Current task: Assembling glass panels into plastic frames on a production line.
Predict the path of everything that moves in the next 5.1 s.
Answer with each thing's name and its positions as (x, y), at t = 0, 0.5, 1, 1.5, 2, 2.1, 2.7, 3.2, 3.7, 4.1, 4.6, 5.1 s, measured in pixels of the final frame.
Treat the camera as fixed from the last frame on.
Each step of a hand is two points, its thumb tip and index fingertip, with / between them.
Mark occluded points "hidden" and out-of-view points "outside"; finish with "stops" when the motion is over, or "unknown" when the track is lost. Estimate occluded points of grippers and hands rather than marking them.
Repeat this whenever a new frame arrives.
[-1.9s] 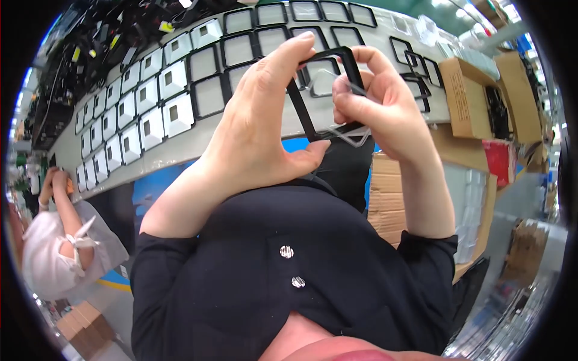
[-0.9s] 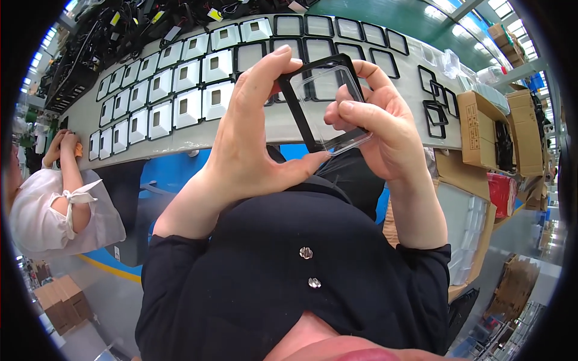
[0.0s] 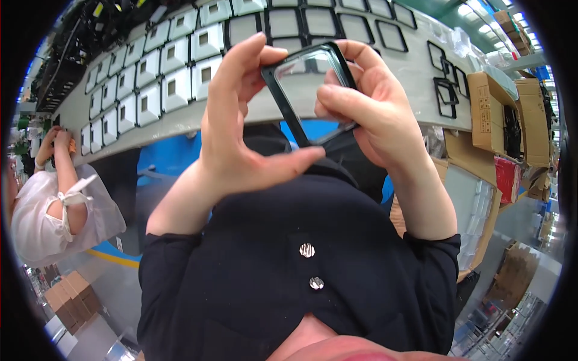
black plastic frame: (312, 96) (287, 106) (289, 105) (289, 106) (286, 105) (292, 109) (296, 119) (298, 123) (291, 109) (287, 108) (280, 102) (287, 107)
clear glass panel: (314, 94) (287, 106) (289, 105) (289, 106) (286, 105) (292, 109) (301, 122) (299, 122) (291, 109) (287, 108) (280, 102) (287, 107)
left hand: (311, 155)/(257, 32) (281, 132)/(267, 71) (279, 136)/(264, 74) (280, 137)/(266, 74) (282, 134)/(264, 71) (286, 144)/(264, 70) (295, 165)/(256, 58) unknown
right hand: (321, 93)/(323, 53) (318, 129)/(308, 100) (309, 131)/(293, 107) (298, 137)/(283, 106) (309, 129)/(309, 87) (319, 119)/(326, 76) (308, 112)/(310, 64) (305, 108)/(307, 67) (295, 107)/(310, 66) (295, 141)/(290, 109) (279, 128)/(288, 102) (308, 132)/(294, 115)

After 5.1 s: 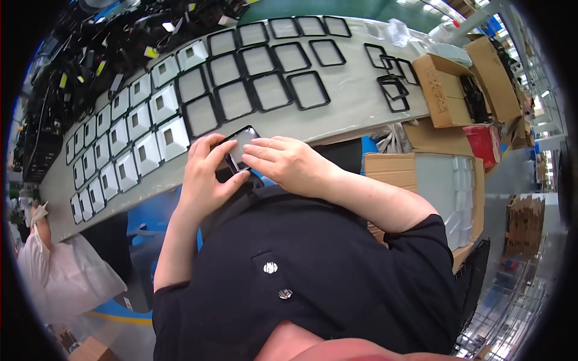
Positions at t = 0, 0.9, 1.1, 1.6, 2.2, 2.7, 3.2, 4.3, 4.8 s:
black plastic frame: (242, 150) (348, 82) stops
clear glass panel: (242, 150) (348, 82) stops
black plastic frame: (377, 56) (376, 56) (384, 49) (298, 81) (227, 116) (230, 107) (244, 105) (251, 147) (255, 150)
clear glass panel: hidden hidden hidden hidden hidden hidden (261, 90) (254, 141) (257, 147)
left hand: (245, 175)/(232, 140) (235, 148)/(236, 128) (242, 140)/(245, 116) (314, 109)/(308, 64) (242, 143)/(213, 91) (246, 138)/(202, 83) (265, 125)/(227, 74) (275, 209)/(189, 116) (279, 209)/(194, 125)
right hand: (268, 166)/(251, 154) (369, 55)/(377, 55) (385, 46)/(387, 51) (315, 85)/(317, 84) (370, 38)/(378, 40) (385, 31)/(387, 32) (263, 113)/(263, 107) (256, 145)/(243, 88) (258, 150)/(248, 94)

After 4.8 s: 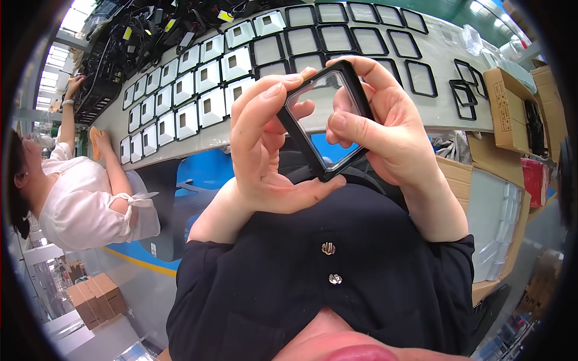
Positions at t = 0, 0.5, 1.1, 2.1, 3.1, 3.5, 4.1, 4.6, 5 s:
black plastic frame: (327, 121) (310, 123) (321, 134) (312, 138) (421, 54) stops
clear glass panel: (327, 121) (310, 123) (321, 134) (312, 138) (421, 54) stops
left hand: (339, 183)/(277, 76) (326, 175)/(268, 82) (308, 153)/(292, 99) (304, 156)/(299, 123) (292, 132)/(291, 112) (295, 133)/(296, 115) (214, 60)/(217, 49) (166, 60)/(165, 56) (163, 75)/(160, 72)
right hand: (333, 118)/(329, 65) (317, 128)/(325, 73) (331, 155)/(319, 127) (327, 153)/(313, 135) (435, 66)/(422, 56) (428, 22)/(432, 19) (418, 18)/(421, 21) (419, 20)/(420, 23) (412, 16)/(412, 23)

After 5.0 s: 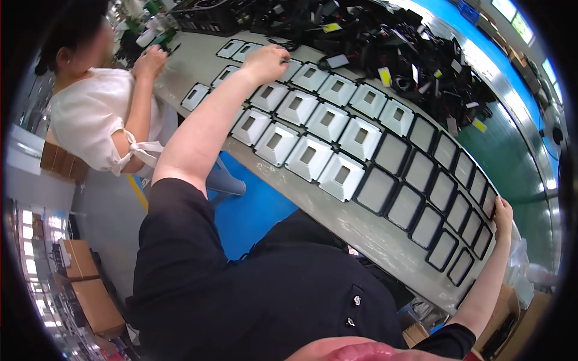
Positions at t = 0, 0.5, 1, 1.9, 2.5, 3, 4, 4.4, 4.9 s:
black plastic frame: (482, 241) (482, 241) (482, 241) (482, 241) (482, 241) (482, 241) (482, 240) (485, 233) (477, 223)
clear glass panel: (482, 241) (482, 241) (482, 241) (482, 241) (482, 241) (482, 241) (482, 240) (485, 233) (477, 223)
frame with white reflector: (230, 49) (230, 49) (230, 49) (215, 46) (205, 45) (201, 46) stops
frame with white reflector: (247, 52) (247, 52) (247, 52) (228, 50) (214, 48) stops
frame with white reflector: (263, 59) (263, 59) (263, 59) (239, 57) (232, 54) (223, 51) stops
frame with white reflector: (288, 69) (288, 69) (288, 69) (256, 61) (247, 58) (235, 55) stops
frame with white reflector: (311, 78) (311, 78) (311, 78) (282, 70) (248, 57) hidden hidden (256, 60) (256, 60)
frame with white reflector: (337, 89) (337, 89) (337, 89) (302, 75) (261, 62) hidden hidden (280, 64) (280, 64)
frame with white reflector: (368, 101) (368, 101) hidden hidden (285, 70) (287, 66) hidden hidden hidden
frame with white reflector: (396, 117) (396, 117) (396, 117) (327, 84) (307, 77) (303, 74) stops
black frame with glass: (423, 134) (423, 134) (423, 134) (351, 94) (336, 87) (330, 83) stops
black frame with glass: (445, 152) (445, 152) (445, 152) (383, 107) (368, 98) (359, 94) stops
black frame with glass: (463, 169) (463, 169) (463, 169) (414, 125) (400, 112) (387, 106) stops
black frame with glass: (478, 186) (478, 186) (478, 186) (436, 140) (424, 126) (413, 122) stops
black frame with glass: (490, 201) (484, 189) (474, 176) (455, 155) (447, 142) (441, 143) (437, 138) stops
frame with white reflector: (232, 78) (232, 78) (232, 78) hidden hidden hidden hidden (224, 79) (220, 73)
frame with white reflector: (268, 97) (268, 97) (268, 97) (268, 97) (268, 97) (268, 97) (268, 97) (268, 97) (232, 80)
frame with white reflector: (297, 107) (297, 107) (297, 107) (297, 107) (297, 107) (297, 107) (297, 107) (297, 107) (247, 85)
frame with white reflector: (327, 122) (327, 122) (327, 122) (327, 122) (327, 122) (327, 122) (327, 122) (327, 122) (270, 93)
frame with white reflector: (360, 139) (360, 139) (360, 139) (360, 139) (360, 139) (360, 139) (360, 139) (360, 139) (312, 109)
frame with white reflector: (361, 138) (361, 138) (361, 138) (361, 138) (361, 138) (361, 138) (361, 138) (361, 138) (336, 122)
black frame with glass: (391, 153) (391, 153) (391, 153) (391, 153) (391, 153) (391, 153) (391, 153) (391, 153) (366, 135)
black frame with glass: (419, 172) (419, 172) (419, 172) (419, 172) (419, 172) (419, 172) (419, 172) (419, 172) (396, 152)
black frame with glass: (443, 191) (443, 191) (443, 191) (443, 191) (443, 191) (443, 191) (443, 191) (443, 191) (421, 170)
black frame with glass: (459, 211) (459, 211) (459, 211) (459, 211) (459, 211) (459, 211) (459, 211) (459, 211) (443, 191)
black frame with glass: (471, 227) (471, 227) (471, 227) (471, 227) (471, 227) (471, 227) (471, 227) (471, 227) (461, 208)
left hand: (288, 65)/(287, 58) (250, 65)/(245, 57) (219, 88)/(213, 81) (229, 56)/(221, 54) (247, 67)/(242, 33) (276, 74)/(286, 37) (221, 84)/(217, 61) (222, 83)/(213, 69) (220, 73)/(209, 66)
right hand: (499, 197)/(494, 199) (498, 184)/(496, 184) (491, 172)/(487, 172) (476, 151)/(472, 153) (467, 143)/(466, 147) (460, 143)/(464, 147) (491, 237)/(488, 252) (492, 230)/(489, 234) (488, 221)/(488, 221)

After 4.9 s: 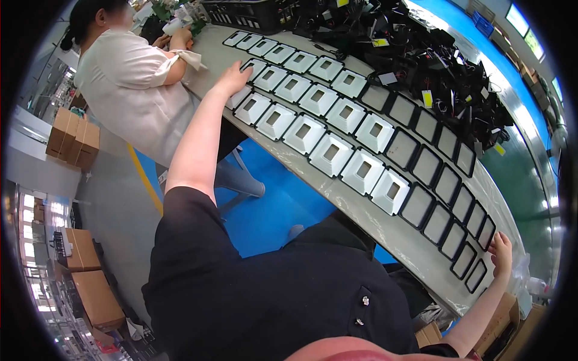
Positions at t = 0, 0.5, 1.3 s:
black plastic frame: (486, 233) (474, 211) (463, 197)
clear glass panel: (486, 233) (474, 211) (463, 197)
frame with white reflector: (253, 69) (230, 61) hidden
frame with white reflector: (270, 79) (244, 67) hidden
frame with white reflector: (293, 88) (261, 75) hidden
frame with white reflector: (318, 99) (284, 85) (272, 70)
frame with white reflector: (346, 115) (310, 96) (286, 79)
frame with white reflector: (375, 133) (338, 111) (307, 89)
black frame with glass: (402, 149) (366, 126) (332, 101)
black frame with glass: (426, 166) (395, 142) (361, 114)
black frame with glass: (447, 185) (419, 160) (397, 138)
black frame with glass: (462, 204) (442, 181) (421, 158)
black frame with glass: (475, 219) (459, 198) (443, 178)
left hand: (252, 68)/(238, 60) (235, 61)/(218, 56) (211, 51)/(209, 37)
right hand: (496, 232)/(495, 231) (491, 216)/(491, 211) (495, 263)/(501, 262)

